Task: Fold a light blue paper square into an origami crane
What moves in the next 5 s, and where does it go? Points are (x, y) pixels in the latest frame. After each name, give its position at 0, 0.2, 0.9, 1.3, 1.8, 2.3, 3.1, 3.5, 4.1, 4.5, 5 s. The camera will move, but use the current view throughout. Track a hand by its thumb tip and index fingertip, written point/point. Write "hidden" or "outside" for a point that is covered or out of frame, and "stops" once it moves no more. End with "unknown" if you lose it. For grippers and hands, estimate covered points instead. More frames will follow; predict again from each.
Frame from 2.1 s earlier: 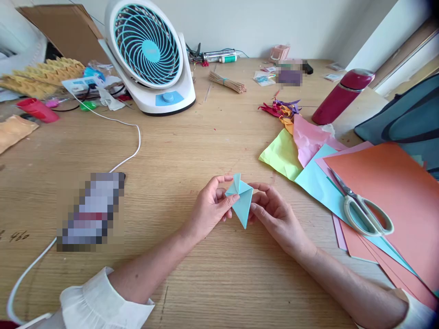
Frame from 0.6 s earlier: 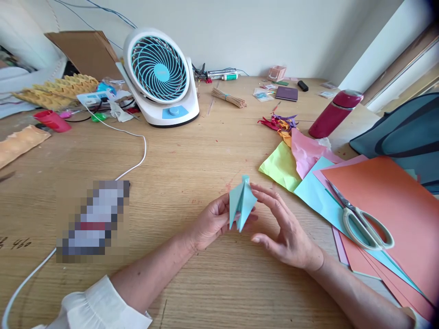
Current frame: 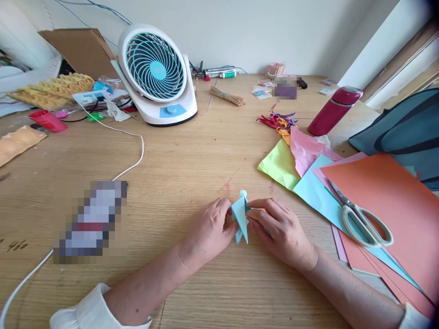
light blue folded origami paper: (241, 215) (240, 221) (245, 231) (243, 231) (242, 231) (239, 230) (240, 229) (239, 228) stops
left hand: (238, 219)/(231, 219) (231, 217)/(236, 205) (236, 227)/(246, 224) (234, 226)/(227, 223) (250, 282)/(257, 278) (243, 265)/(245, 265) (238, 272)/(245, 263) (237, 269)/(242, 260) (240, 263)/(245, 257) stops
right hand: (253, 219)/(246, 217) (251, 221)/(240, 215) (258, 226)/(243, 222) (257, 228)/(242, 222) (255, 231)/(251, 232) (253, 237)/(245, 229) (248, 225)/(254, 228) (249, 218)/(255, 224) (247, 217)/(252, 222) (244, 225)/(259, 236) (241, 219)/(258, 230)

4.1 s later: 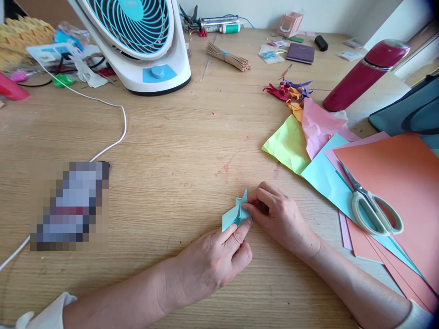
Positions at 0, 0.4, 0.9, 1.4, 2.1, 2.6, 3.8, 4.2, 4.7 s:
left hand: (239, 254)/(243, 246) (241, 255)/(243, 246) (238, 255)/(242, 246) (239, 252)/(242, 246) (236, 239)/(240, 239) (236, 242)/(240, 229) (233, 246)/(245, 223) (237, 248)/(245, 223) (237, 251)/(244, 226)
right hand: (247, 204)/(252, 209) (244, 213)/(259, 224) (241, 205)/(259, 218) (240, 203)/(254, 209) (247, 209)/(257, 216) (244, 206)/(250, 210) (250, 205)/(239, 206) (259, 216)/(243, 211) (262, 236)/(243, 221)

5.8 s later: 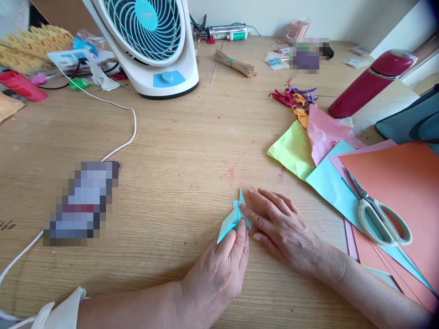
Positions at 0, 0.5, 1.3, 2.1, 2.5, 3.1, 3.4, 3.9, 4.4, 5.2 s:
light blue folded origami paper: (237, 214) (237, 213) (238, 215) (239, 228) (243, 233) (240, 230) (245, 230) stops
left hand: (241, 256)/(247, 231) (240, 253)/(247, 229) (241, 255)/(246, 231) (227, 230)/(235, 223) (236, 225)/(239, 230) (232, 221)/(234, 225) (236, 231)/(244, 231) (236, 231)/(240, 235) (232, 227)/(234, 219) (232, 247)/(244, 229)
right hand: (253, 233)/(239, 208) (248, 218)/(237, 195) (265, 241)/(250, 227) (261, 239)/(245, 223) (266, 243)/(246, 231) (266, 245)/(245, 236) (265, 241)/(249, 232) (254, 264)/(246, 255) (258, 263)/(246, 255) (255, 262)/(245, 237)

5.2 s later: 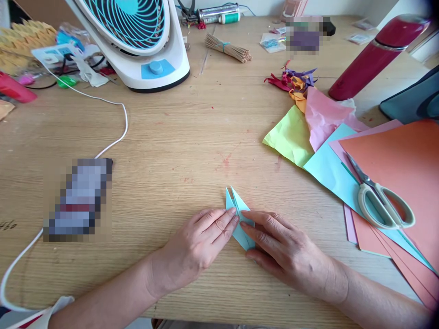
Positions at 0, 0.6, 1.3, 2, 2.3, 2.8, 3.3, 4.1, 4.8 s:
light blue folded origami paper: (239, 218) (239, 217) (239, 218) (239, 223) (237, 224) (239, 225) (232, 209) (241, 201) (254, 198)
left hand: (226, 237)/(239, 219) (224, 238)/(238, 217) (238, 243)/(238, 200) (236, 204)/(241, 185) (239, 202)/(238, 191) (235, 209)/(235, 202) (260, 193)/(260, 177) (259, 174)/(237, 184) (263, 188)/(231, 190)
right hand: (251, 250)/(241, 227) (253, 248)/(237, 222) (249, 248)/(235, 225) (249, 250)/(234, 227) (251, 250)/(236, 228) (257, 240)/(246, 221) (239, 211)/(241, 193) (239, 200)/(240, 197) (248, 195)/(245, 200)

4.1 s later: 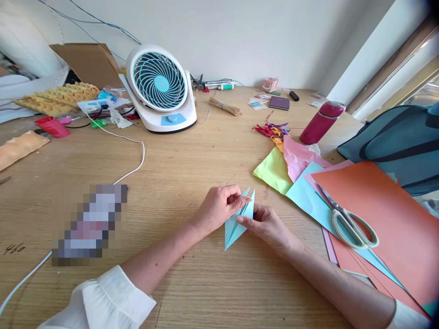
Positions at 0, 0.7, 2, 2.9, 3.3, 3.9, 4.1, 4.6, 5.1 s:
light blue folded origami paper: (237, 221) (247, 218) (237, 241) (248, 216) (246, 219) (257, 206) (258, 204) (261, 200) (262, 199)
left hand: (251, 199)/(234, 207) (254, 209)/(230, 212) (248, 200)/(229, 212) (251, 207)/(230, 213) (248, 205)/(228, 212) (252, 208)/(238, 219) (252, 210)/(240, 220) (253, 213)/(241, 219) (247, 207)/(240, 212)
right hand: (236, 220)/(237, 219) (243, 215)/(240, 221) (233, 242)/(249, 244) (245, 213)/(241, 221) (246, 213)/(244, 224) (255, 203)/(253, 211) (258, 200)/(257, 209) (262, 196)/(263, 206) (260, 197)/(262, 207)

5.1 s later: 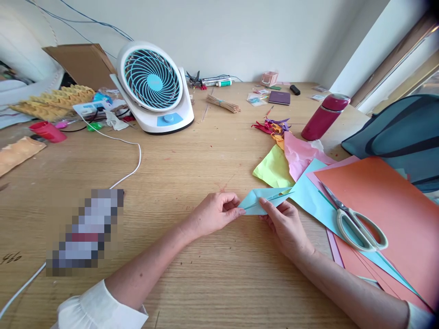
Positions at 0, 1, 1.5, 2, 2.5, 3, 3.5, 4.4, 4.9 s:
light blue folded origami paper: (261, 201) (244, 211) (244, 221) (235, 236) stops
left hand: (246, 210)/(239, 215) (239, 211)/(239, 204) (242, 234)/(244, 235) (235, 257)/(241, 251) (233, 260)/(239, 250) (230, 255)/(235, 253) (231, 255)/(233, 255) (233, 252)/(233, 253) (231, 244)/(232, 250)
right hand: (259, 200)/(262, 210) (252, 205)/(256, 214) (250, 225)/(253, 229) (258, 260)/(241, 253) (256, 260)/(245, 256) (254, 257)/(242, 253) (254, 260)/(240, 252) (250, 255)/(244, 258) (248, 247)/(244, 252)

